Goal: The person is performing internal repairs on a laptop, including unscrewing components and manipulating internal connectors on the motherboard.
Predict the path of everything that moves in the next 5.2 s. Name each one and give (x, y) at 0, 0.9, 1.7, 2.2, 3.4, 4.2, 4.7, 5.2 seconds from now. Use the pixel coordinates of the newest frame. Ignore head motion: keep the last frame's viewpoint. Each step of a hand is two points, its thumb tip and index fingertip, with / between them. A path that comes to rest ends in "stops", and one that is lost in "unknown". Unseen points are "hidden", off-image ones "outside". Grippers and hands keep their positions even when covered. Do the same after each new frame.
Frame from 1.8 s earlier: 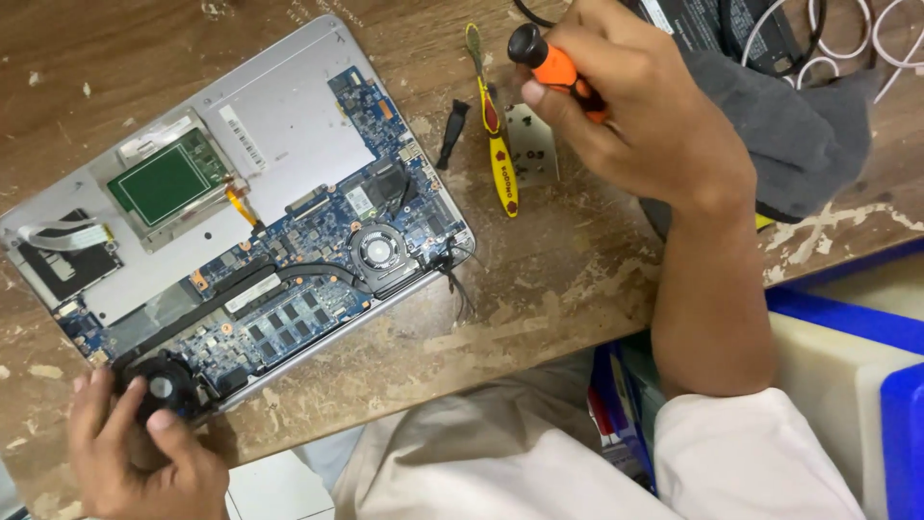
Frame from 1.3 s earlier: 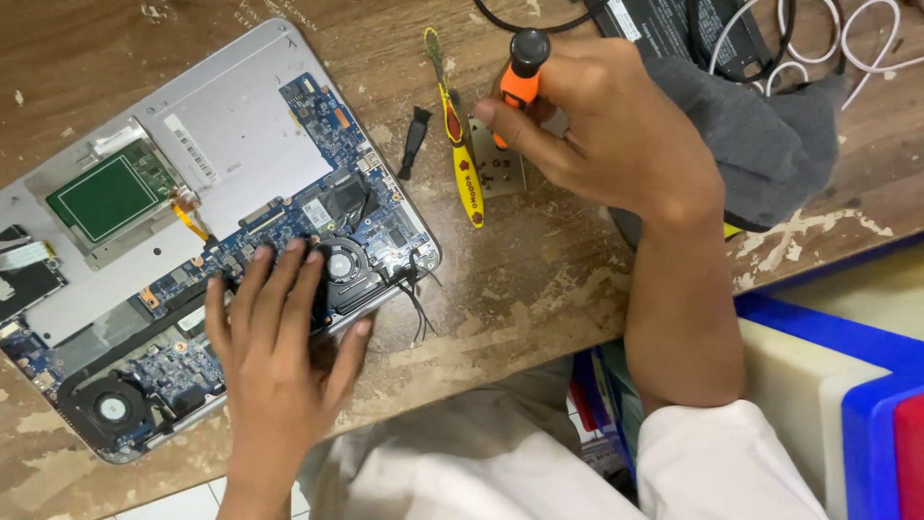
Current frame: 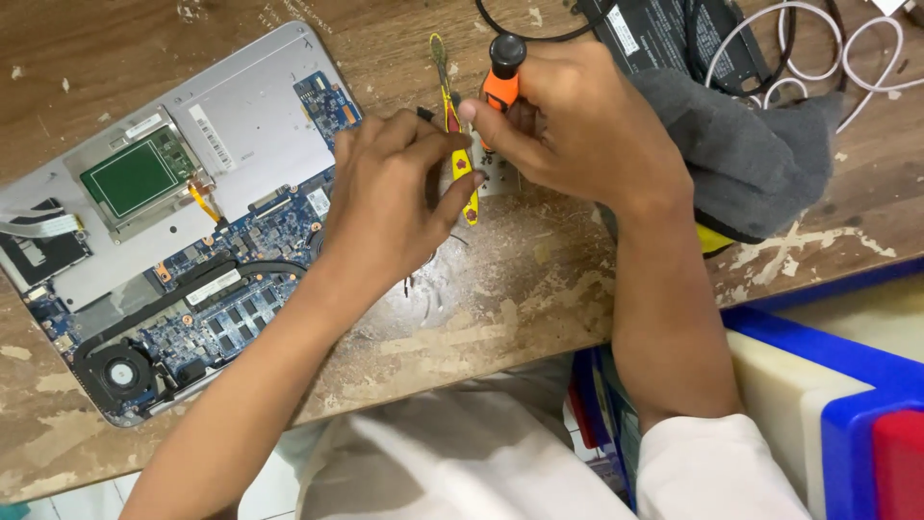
orange and black screwdriver: (500, 90) (503, 90) (504, 90) (509, 85) (277, 240) (261, 272) (265, 280) (261, 263)
left hand: (477, 184)/(468, 153) (496, 174)/(490, 143) (496, 163)/(489, 149) (481, 161)/(465, 156) (278, 295)/(257, 289) (290, 294)/(262, 282) (295, 293)/(274, 291) (294, 298)/(261, 292)
right hand: (466, 103)/(524, 117) (471, 101)/(525, 115) (468, 101)/(514, 115) (463, 97)/(504, 118) (241, 262)/(237, 247) (276, 279)/(232, 235) (282, 285)/(228, 252) (284, 277)/(218, 211)

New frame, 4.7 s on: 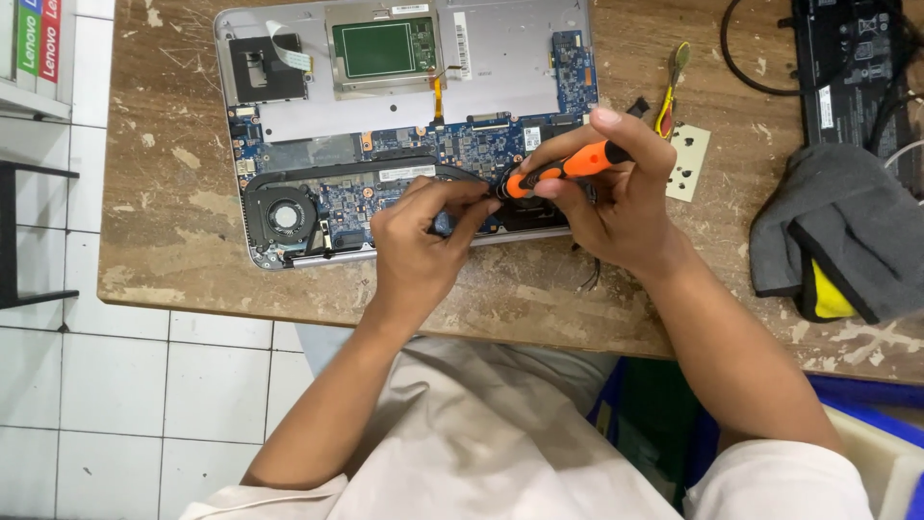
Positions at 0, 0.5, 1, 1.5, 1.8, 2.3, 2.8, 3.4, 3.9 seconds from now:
orange and black screwdriver: (566, 168) (568, 152) (577, 144) (577, 143) (572, 148) (578, 148) (582, 144) (572, 155) (573, 153)
right hand: (546, 182)/(594, 124) (544, 178)/(616, 86) (552, 161)/(636, 72) (549, 159)/(626, 71) (548, 167)/(623, 78) (552, 167)/(632, 70) (555, 166)/(638, 67) (547, 177)/(618, 89) (546, 175)/(621, 82)

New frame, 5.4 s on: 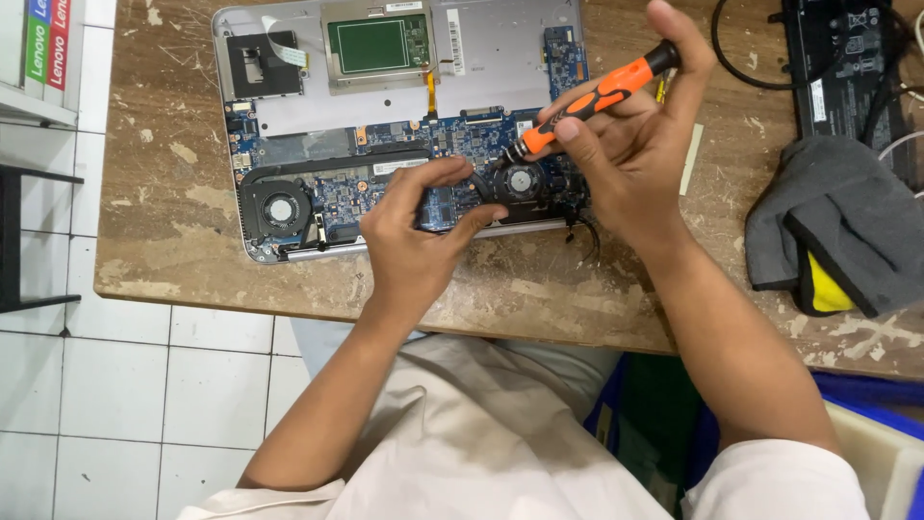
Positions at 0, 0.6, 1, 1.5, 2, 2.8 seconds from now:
orange and black screwdriver: (592, 101) (563, 103) (545, 113) (543, 118) (547, 109) (544, 109)
left hand: (506, 217)/(463, 162) (547, 229)/(500, 155) (543, 223)/(497, 152) stops
right hand: (561, 119)/(652, 24) (545, 132)/(587, 67) (536, 141)/(554, 81) (516, 146)/(550, 84) (516, 140)/(551, 74) (505, 144)/(550, 74)

